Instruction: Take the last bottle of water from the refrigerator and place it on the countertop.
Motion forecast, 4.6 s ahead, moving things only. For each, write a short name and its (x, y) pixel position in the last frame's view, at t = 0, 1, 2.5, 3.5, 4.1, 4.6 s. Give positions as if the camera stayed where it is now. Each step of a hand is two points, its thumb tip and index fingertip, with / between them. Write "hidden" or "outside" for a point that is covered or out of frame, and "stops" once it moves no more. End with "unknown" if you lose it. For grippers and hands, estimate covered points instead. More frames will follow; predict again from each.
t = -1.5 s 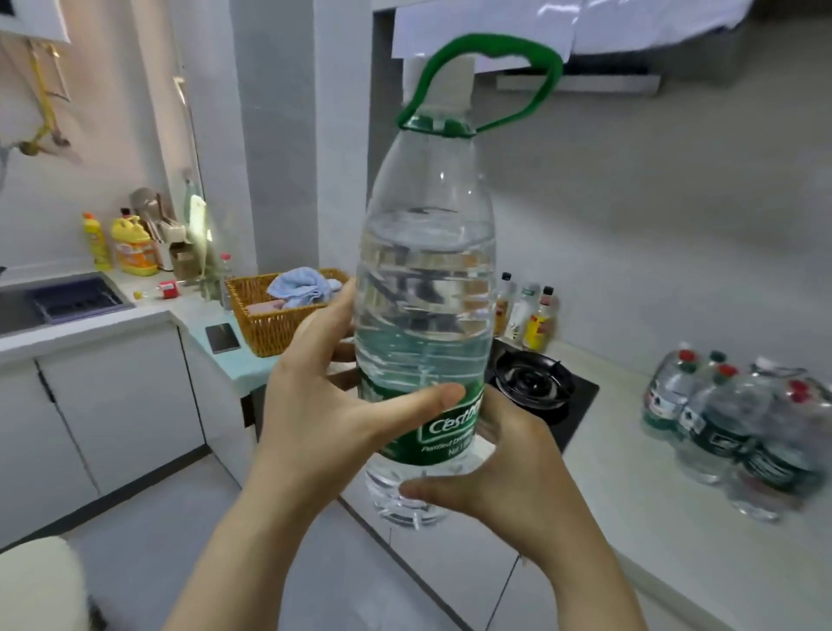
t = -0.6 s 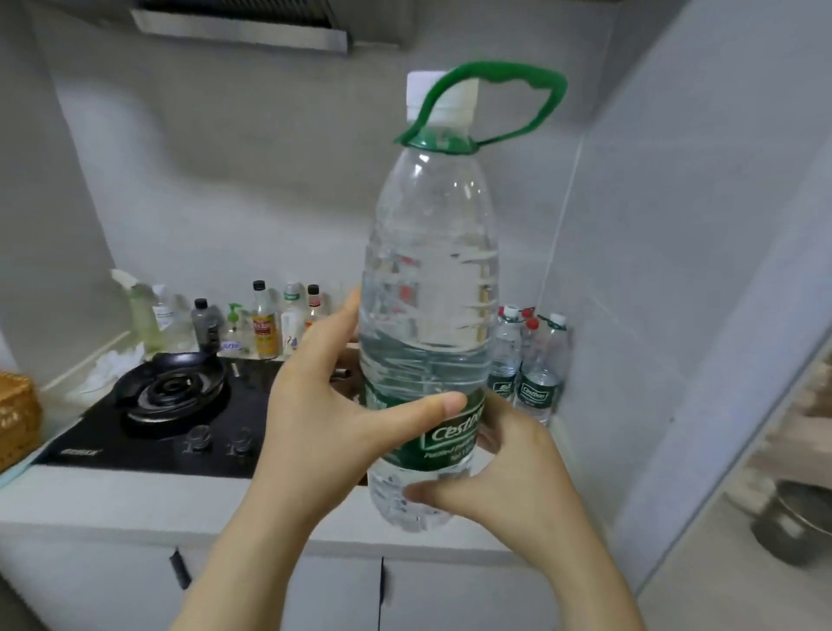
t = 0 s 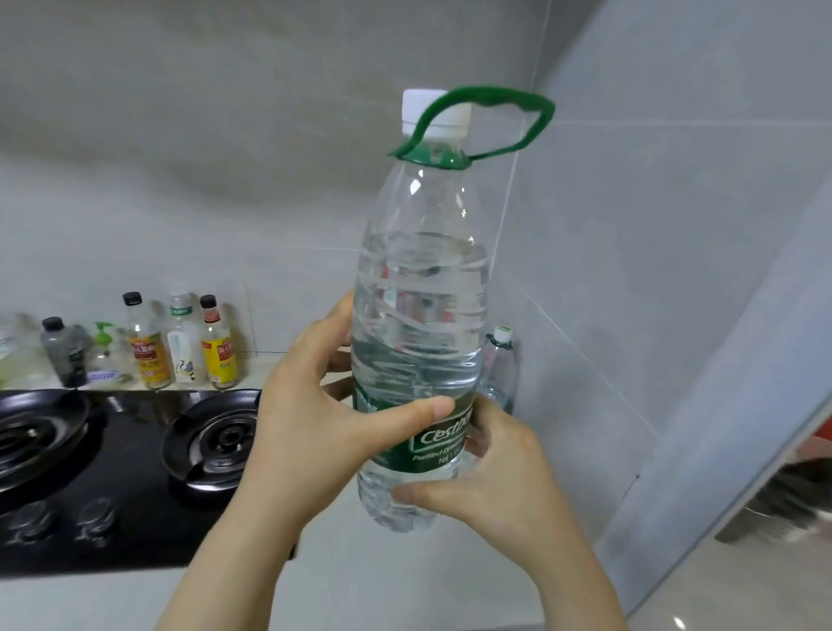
large clear water bottle with green label and handle: (419, 325) (386, 280) (382, 373) (383, 383) stops
left hand: (449, 416)/(403, 300) (399, 321)/(384, 271) (385, 397)/(375, 357) (383, 403)/(375, 364) stops
right hand: (395, 509)/(425, 410) (377, 385)/(398, 339) (373, 428)/(389, 402) stops

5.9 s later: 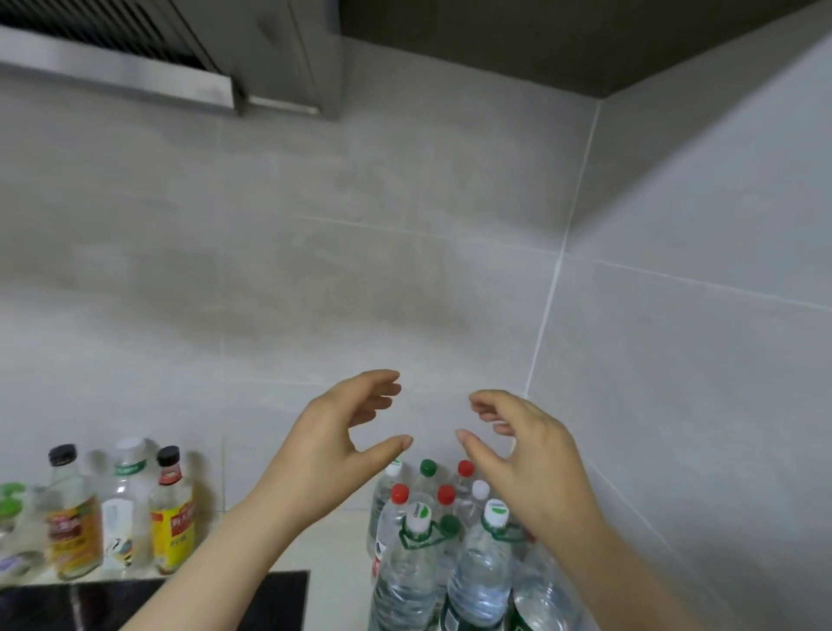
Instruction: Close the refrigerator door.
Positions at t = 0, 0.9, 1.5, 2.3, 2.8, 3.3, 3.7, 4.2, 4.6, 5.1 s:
left hand: (409, 436)/(401, 373) (177, 526)/(110, 449) unknown
right hand: (460, 433)/(467, 396) (254, 419)/(252, 374) unknown

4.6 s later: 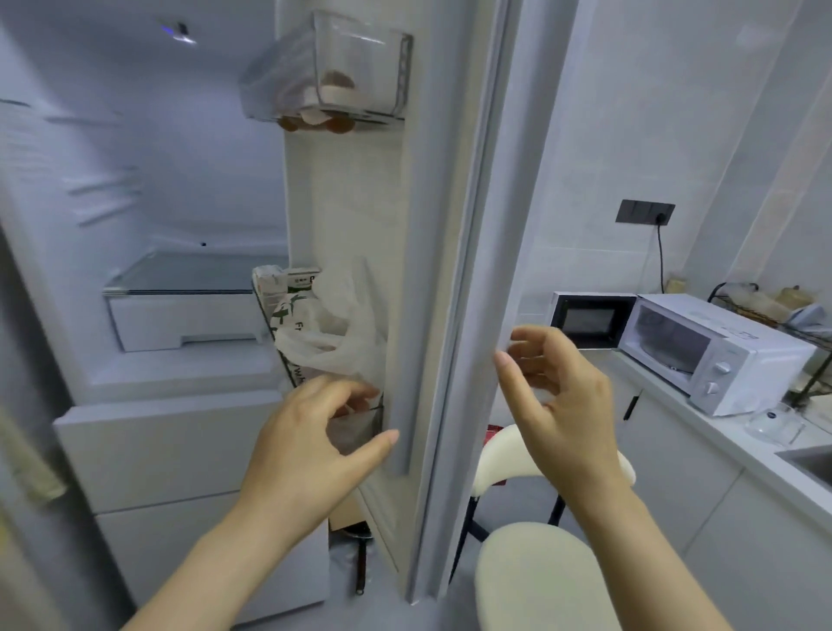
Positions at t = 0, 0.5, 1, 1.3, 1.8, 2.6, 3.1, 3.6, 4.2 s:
white upper refrigerator door: (410, 254) (289, 247) (193, 231) (169, 203) (144, 175) (152, 158) (153, 151) (147, 153) (110, 137)
left hand: (400, 437)/(384, 400) (210, 462)/(178, 407) (38, 436)/outside outside outside outside (20, 255)/outside (29, 253)/outside (5, 258)/outside
right hand: (498, 355)/(506, 339) (273, 378)/(276, 357) (117, 377)/(99, 338) (93, 349)/(83, 301) (73, 321)/(59, 260) (68, 288)/(58, 225) (83, 279)/(75, 217) (89, 277)/(80, 216) (62, 263)/(82, 219)

